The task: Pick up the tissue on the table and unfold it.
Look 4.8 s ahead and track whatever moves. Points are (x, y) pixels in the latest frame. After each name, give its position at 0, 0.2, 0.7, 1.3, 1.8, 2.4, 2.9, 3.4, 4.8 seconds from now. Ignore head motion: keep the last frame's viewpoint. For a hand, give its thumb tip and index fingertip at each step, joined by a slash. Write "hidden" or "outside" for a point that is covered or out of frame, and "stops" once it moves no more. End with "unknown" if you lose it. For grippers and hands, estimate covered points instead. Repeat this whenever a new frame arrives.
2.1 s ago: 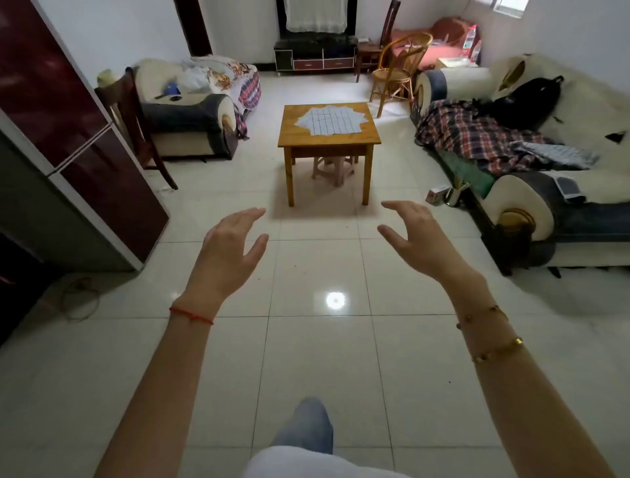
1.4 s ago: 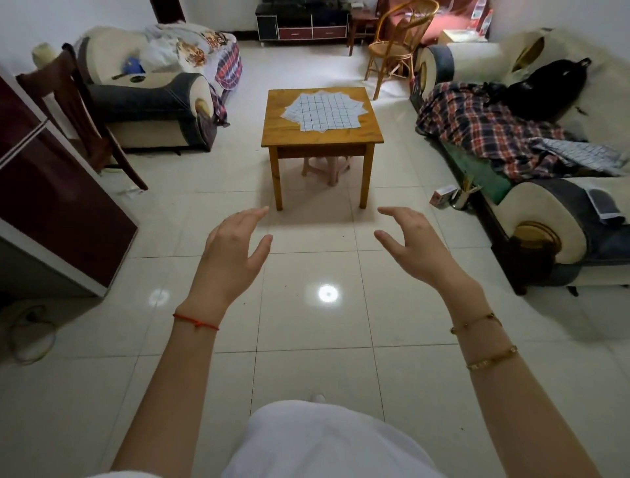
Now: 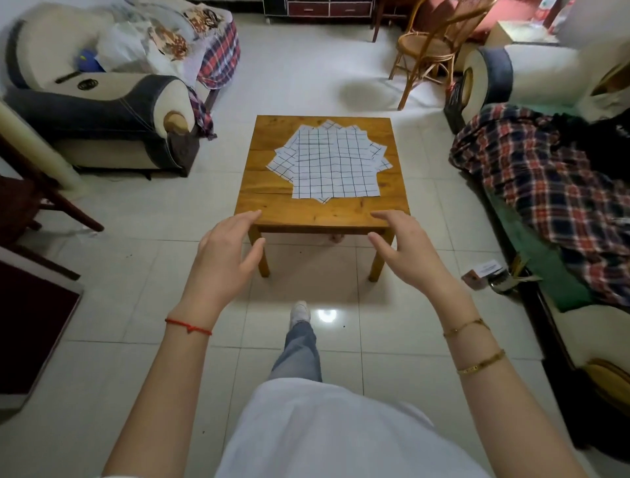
white grid-patterned tissue: (334, 162) (334, 162) (334, 162) (334, 162) (333, 163) (333, 169) (333, 166) (332, 151) (323, 114)
left hand: (263, 239)/(258, 209) (261, 182)/(258, 160) (275, 127)/(277, 112) (300, 144)/(305, 137) (301, 183)/(304, 177) (302, 198)/(302, 192) (300, 184)/(301, 184) (291, 136)/(295, 132) (276, 45)/(273, 51)
right hand: (369, 234)/(373, 212) (348, 181)/(351, 165) (340, 127)/(343, 119) (368, 147)/(369, 142) (368, 182)/(369, 179) (369, 194)/(366, 189) (368, 185)/(368, 184) (376, 137)/(373, 132) (376, 55)/(378, 61)

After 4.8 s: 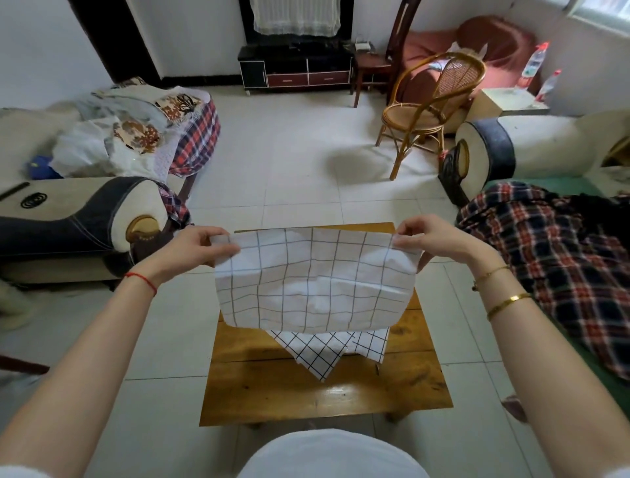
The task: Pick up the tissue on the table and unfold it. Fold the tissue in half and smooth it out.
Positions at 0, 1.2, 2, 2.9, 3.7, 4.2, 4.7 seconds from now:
white grid-patterned tissue: (316, 279) (321, 298) (320, 314) (317, 329) (318, 333) stops
left hand: (240, 247)/(236, 245) (264, 257)/(269, 255) (267, 329)/(274, 326) (283, 323)/(281, 305) (287, 327)/(279, 307) (284, 325)/(277, 307) (274, 339)/(264, 342)
right hand: (393, 242)/(395, 244) (379, 248)/(373, 247) (380, 311)/(372, 308) (307, 311)/(305, 298) (337, 314)/(342, 299) (352, 310)/(361, 296) (324, 339)/(323, 323)

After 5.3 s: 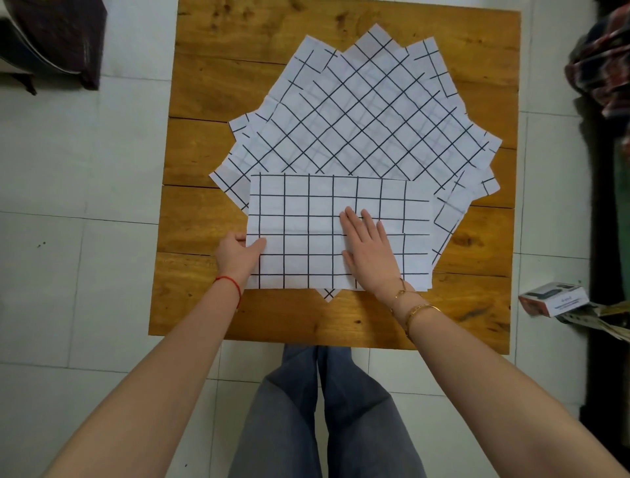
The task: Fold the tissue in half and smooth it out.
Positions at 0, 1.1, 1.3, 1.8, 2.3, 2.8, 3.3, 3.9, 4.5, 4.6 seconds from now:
white grid-patterned tissue: (339, 234) (339, 242) (355, 236) (359, 241) stops
left hand: (262, 237)/(246, 234) (317, 235)/(307, 197) (356, 242)/(352, 203) (334, 240)/(334, 209) (324, 233)/(326, 181) (326, 233)/(323, 185) (321, 242)/(318, 207) (306, 324)/(305, 293) (314, 253)/(303, 244) (316, 251)/(305, 245)
right hand: (347, 248)/(346, 213) (321, 248)/(324, 215) (370, 225)/(359, 227) (395, 233)/(405, 249) (347, 215)/(346, 184) (390, 219)/(399, 193) (355, 230)/(353, 204) (353, 232)/(351, 203) (403, 250)/(409, 250) (396, 249)/(404, 249)

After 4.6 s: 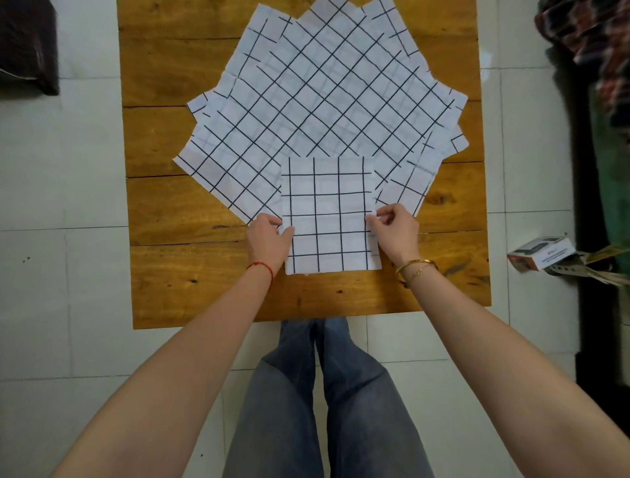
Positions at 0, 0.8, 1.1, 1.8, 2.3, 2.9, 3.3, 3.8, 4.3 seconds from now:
white grid-patterned tissue: (330, 214) (319, 210) (315, 202) (311, 195) (322, 208) (324, 212) stops
left hand: (290, 226)/(279, 222) (278, 220)/(281, 219) (276, 203)/(264, 197) (274, 187)/(262, 184) (284, 211)/(269, 191) (284, 228)/(279, 189) (282, 233)/(277, 192) (278, 243)/(283, 217) (269, 274)/(278, 240)
right hand: (369, 214)/(377, 213) (366, 214)/(375, 189) (362, 202)/(358, 191) (359, 194)/(359, 189) (365, 195)/(371, 183) (306, 208)/(300, 182) (325, 213)/(326, 188) (334, 224)/(334, 197) (331, 261)/(325, 237)

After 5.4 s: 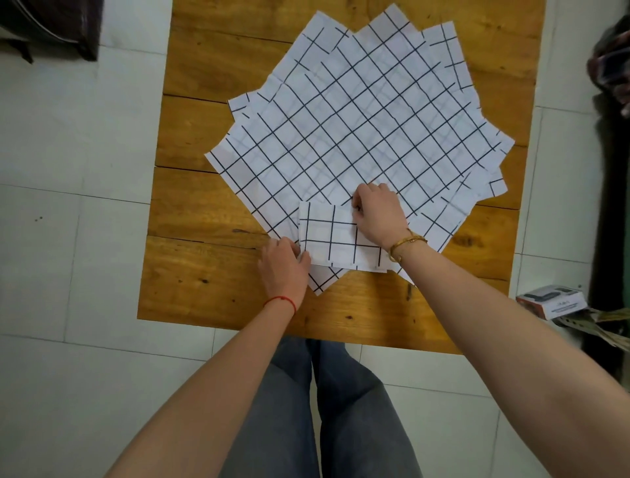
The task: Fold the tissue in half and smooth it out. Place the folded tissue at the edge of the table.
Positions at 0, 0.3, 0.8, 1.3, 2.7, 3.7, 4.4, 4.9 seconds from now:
white grid-patterned tissue: (345, 238) (323, 234) (258, 240) (185, 264) (181, 272) stops
white grid-patterned tissue: (359, 148) (359, 148) (359, 148) (359, 148) (356, 148) (362, 176) (475, 97) (554, 31)
left hand: (306, 250)/(299, 250) (286, 236)/(276, 230) (230, 248)/(224, 239) (155, 274)/(153, 264) (246, 218)/(260, 200) (306, 193)/(305, 188) outside unknown
right hand: (359, 205)/(358, 202) (354, 218)/(354, 212) (282, 245)/(284, 242) (205, 268)/(209, 273) (314, 280)/(323, 261) (427, 207)/(434, 224) outside unknown

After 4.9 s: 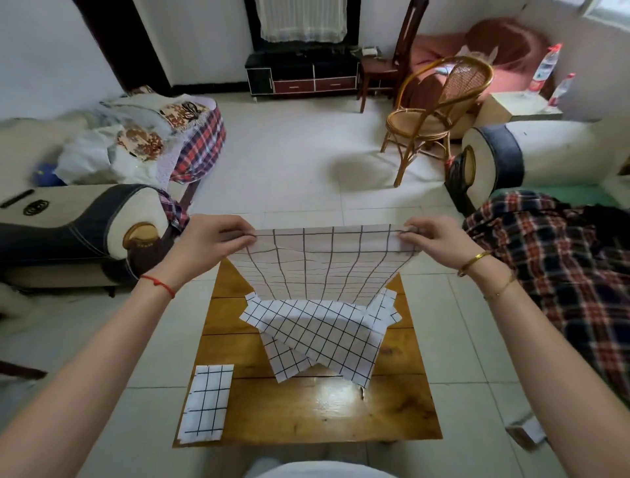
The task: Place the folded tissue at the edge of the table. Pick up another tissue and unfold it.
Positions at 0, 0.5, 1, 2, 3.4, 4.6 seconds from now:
white grid-patterned tissue: (323, 262) (312, 274) (300, 288) (292, 287) (290, 303) (303, 306)
left hand: (252, 242)/(256, 235) (234, 251)/(239, 246) (246, 238)/(248, 236) (255, 260)/(258, 257) (244, 295)/(246, 295) (266, 290)/(260, 283)
right hand: (401, 235)/(402, 242) (400, 234)/(393, 242) (364, 236)/(367, 245) (351, 257)/(346, 261) (344, 280)/(343, 285) (345, 278)/(354, 279)

